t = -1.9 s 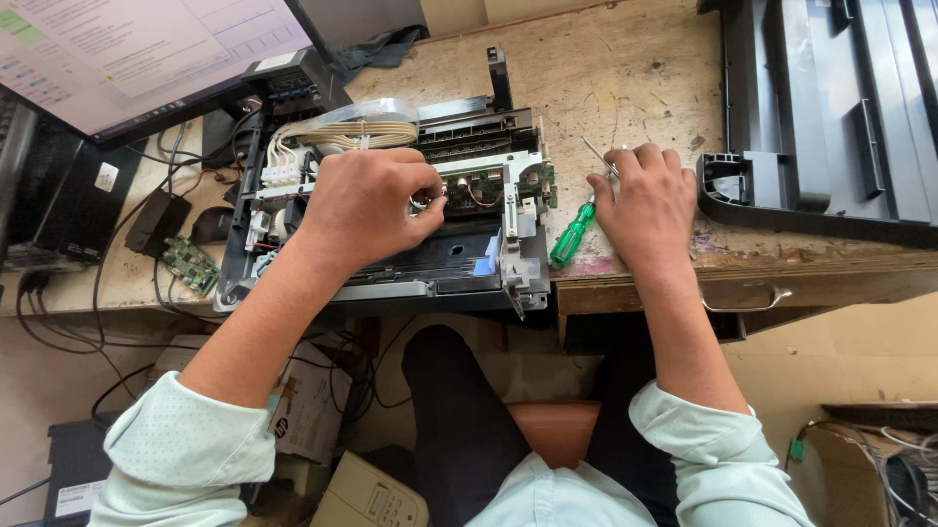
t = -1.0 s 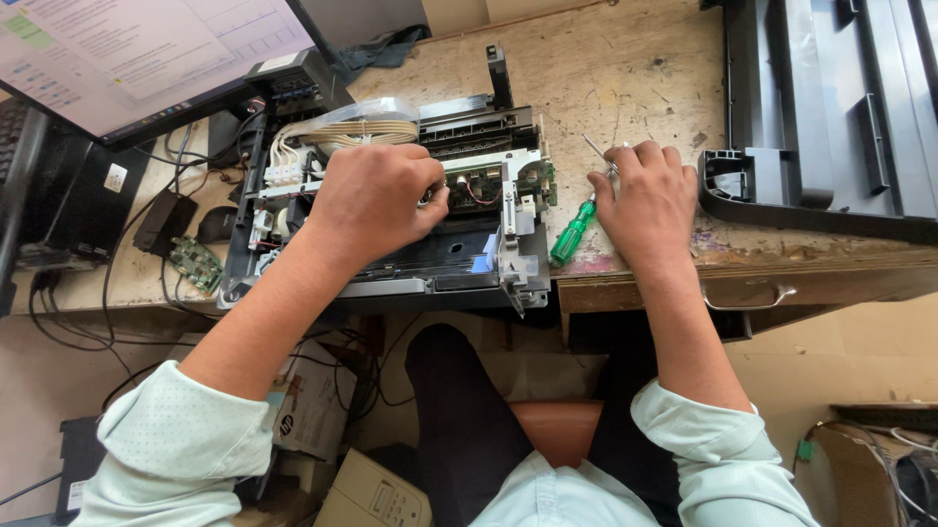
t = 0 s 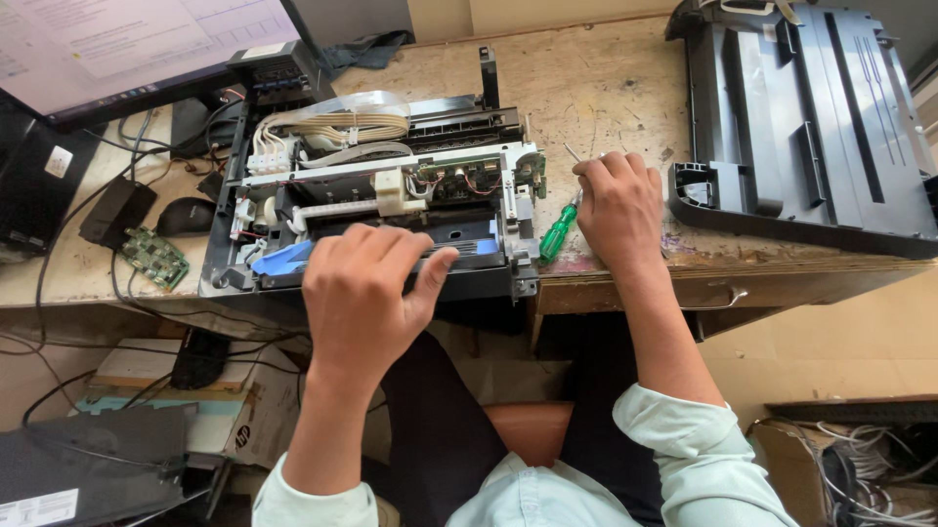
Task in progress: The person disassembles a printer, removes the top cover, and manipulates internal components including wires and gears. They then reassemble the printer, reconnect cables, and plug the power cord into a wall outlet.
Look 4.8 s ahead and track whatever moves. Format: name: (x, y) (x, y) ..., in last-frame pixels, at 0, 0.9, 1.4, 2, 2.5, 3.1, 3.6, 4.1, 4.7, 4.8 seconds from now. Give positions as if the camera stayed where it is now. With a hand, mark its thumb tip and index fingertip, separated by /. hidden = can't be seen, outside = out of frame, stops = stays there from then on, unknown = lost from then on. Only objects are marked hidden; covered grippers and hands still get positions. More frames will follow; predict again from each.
left hand: (458, 249)/(425, 245) (436, 238)/(424, 259) (430, 244)/(423, 264) (418, 250)/(408, 271) stops
right hand: (584, 178)/(579, 172) (569, 185)/(571, 182) (511, 196)/(521, 183) (476, 200)/(489, 193) (476, 190)/(486, 189) (464, 174)/(477, 176) (472, 184)/(477, 179) (476, 190)/(488, 192) (462, 187)/(475, 188) (461, 188)/(474, 188)

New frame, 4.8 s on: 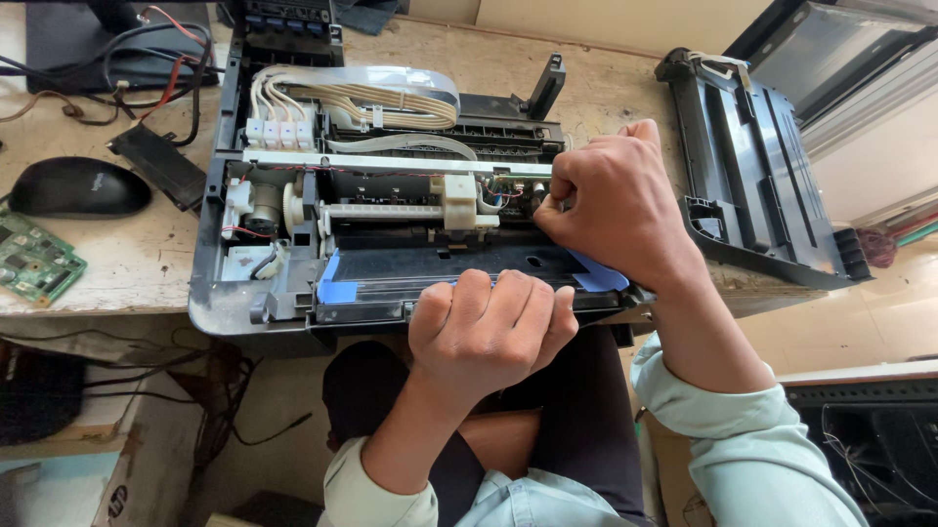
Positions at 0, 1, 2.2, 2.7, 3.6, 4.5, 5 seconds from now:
left hand: (557, 282)/(522, 305) (552, 283)/(513, 306) (564, 286)/(524, 312) (595, 288)/(556, 323) (567, 201)/(554, 214) (587, 202)/(564, 209) (583, 195)/(572, 199)
right hand: (546, 204)/(569, 207) (554, 200)/(570, 204) (551, 205)/(568, 206) (605, 205)/(616, 198) (639, 187)/(650, 187) (630, 192)/(646, 190) (624, 196)/(643, 192)

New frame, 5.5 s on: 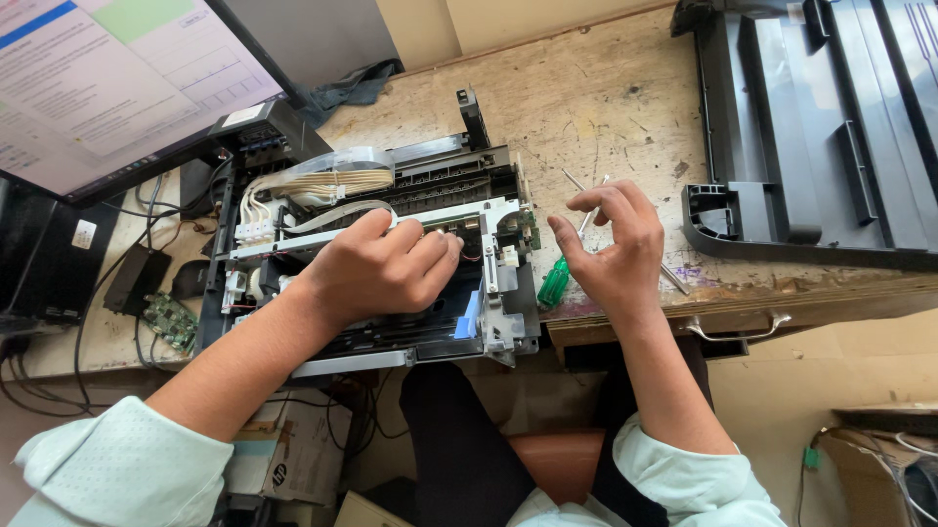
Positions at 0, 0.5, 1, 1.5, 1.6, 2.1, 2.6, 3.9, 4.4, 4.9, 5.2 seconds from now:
left hand: (446, 238)/(431, 242) (448, 235)/(430, 244) (447, 234)/(432, 240) (435, 237)/(431, 243) (440, 233)/(428, 242) (455, 236)/(447, 222) (441, 259)/(437, 217) (455, 249)/(441, 236) (465, 251)/(449, 239) stops
right hand: (554, 219)/(575, 211) (551, 220)/(573, 211) (548, 220)/(571, 211) (549, 221)/(570, 213) (549, 220)/(570, 215) (545, 229)/(557, 225) (529, 247)/(536, 244) (532, 259)/(539, 254) (536, 256)/(541, 254) stops

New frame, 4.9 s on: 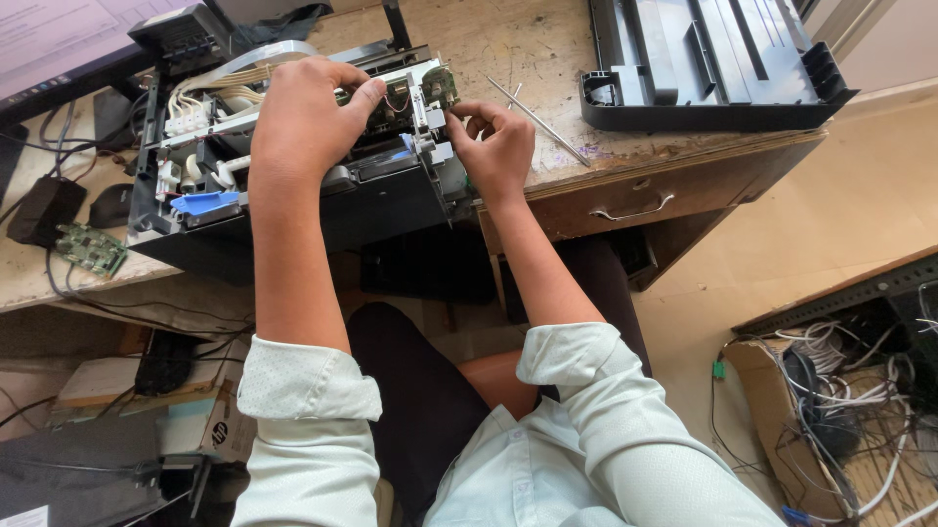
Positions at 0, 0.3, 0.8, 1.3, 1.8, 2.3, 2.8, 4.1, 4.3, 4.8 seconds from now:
right hand: (450, 114)/(453, 110) (450, 116)/(454, 113) (451, 115)/(454, 112) (449, 111)/(452, 105) (450, 112)/(453, 108) (452, 106)/(458, 107) (448, 111)/(462, 95) stops

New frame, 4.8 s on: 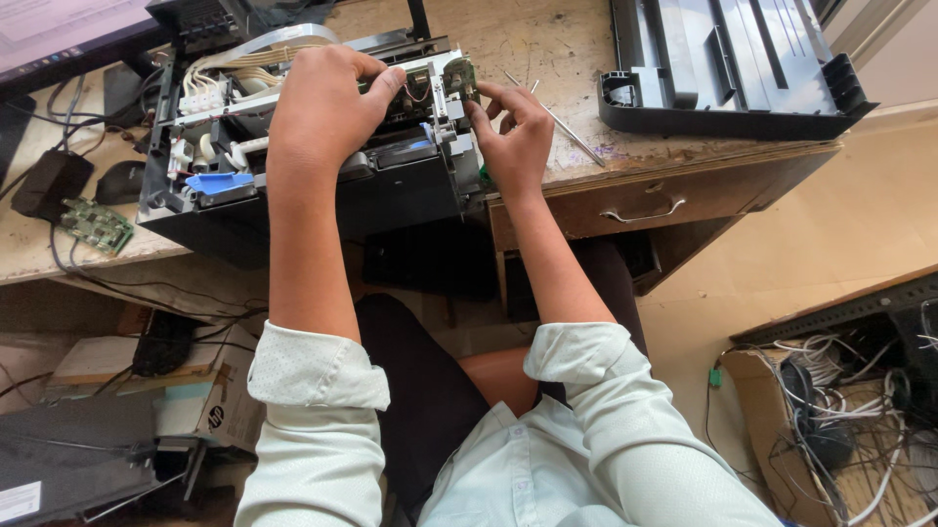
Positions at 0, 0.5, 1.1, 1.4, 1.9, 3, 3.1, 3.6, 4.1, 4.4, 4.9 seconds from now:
black power supply module with red wire: hidden hidden hidden hidden hidden (168, 159) (168, 159) (34, 133) (155, 147) (178, 155) (173, 143)
left hand: (400, 72)/(389, 72) (399, 72)/(391, 73) (397, 75)/(387, 77) (399, 76)/(389, 77) (395, 73)/(383, 71) (158, 201)/(110, 182) (201, 184)/(108, 142) (67, 163)/outside (197, 169)/(124, 124) (200, 178)/(148, 125) (185, 185)/(133, 124)
right hand: (469, 105)/(476, 84) (469, 100)/(477, 82) (468, 100)/(476, 86) (470, 101)/(477, 88) (473, 103)/(479, 89) (492, 103)/(496, 95) (493, 101)/(500, 96) (492, 104)/(499, 100) (501, 104)/(508, 98) (505, 104)/(512, 97) (495, 97)/(502, 87)

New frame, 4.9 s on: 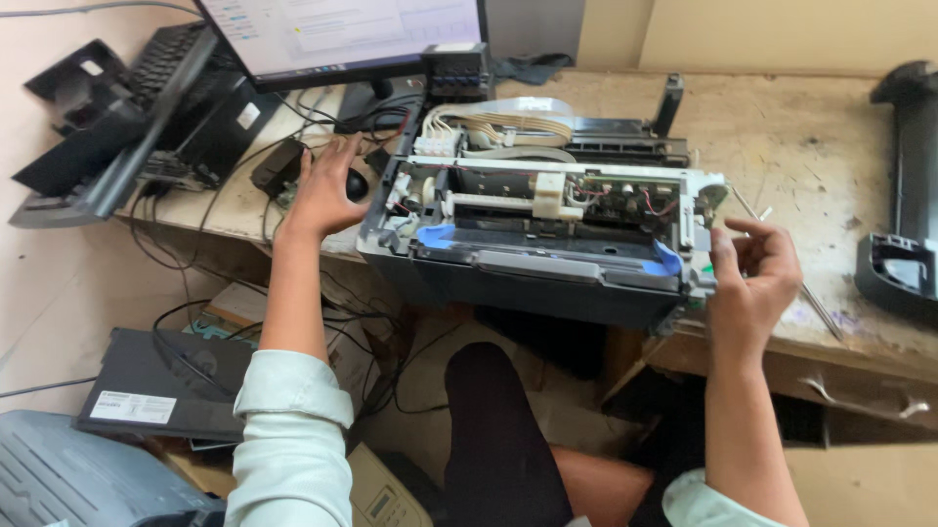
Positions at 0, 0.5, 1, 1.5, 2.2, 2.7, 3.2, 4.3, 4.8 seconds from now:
black power supply module with red wire: (375, 161) (282, 110) (878, 413) (826, 328) (820, 309) (846, 322) (823, 303) (716, 387) (618, 361)
left hand: (369, 198)/(350, 134) (333, 147)/(255, 97) (830, 435)/(875, 336) (830, 354)/(795, 250) (714, 309)/(691, 257) (722, 309)/(698, 259) (720, 311)/(696, 259) (614, 282)/(593, 261) (603, 279)/(586, 257)
right hand: (716, 229)/(728, 221) (759, 252)/(746, 248) outside (750, 223)/(792, 151) (789, 262)/(910, 216) (922, 176)/outside (809, 160)/(807, 148) (689, 206)/(691, 159) (669, 210)/(667, 181)

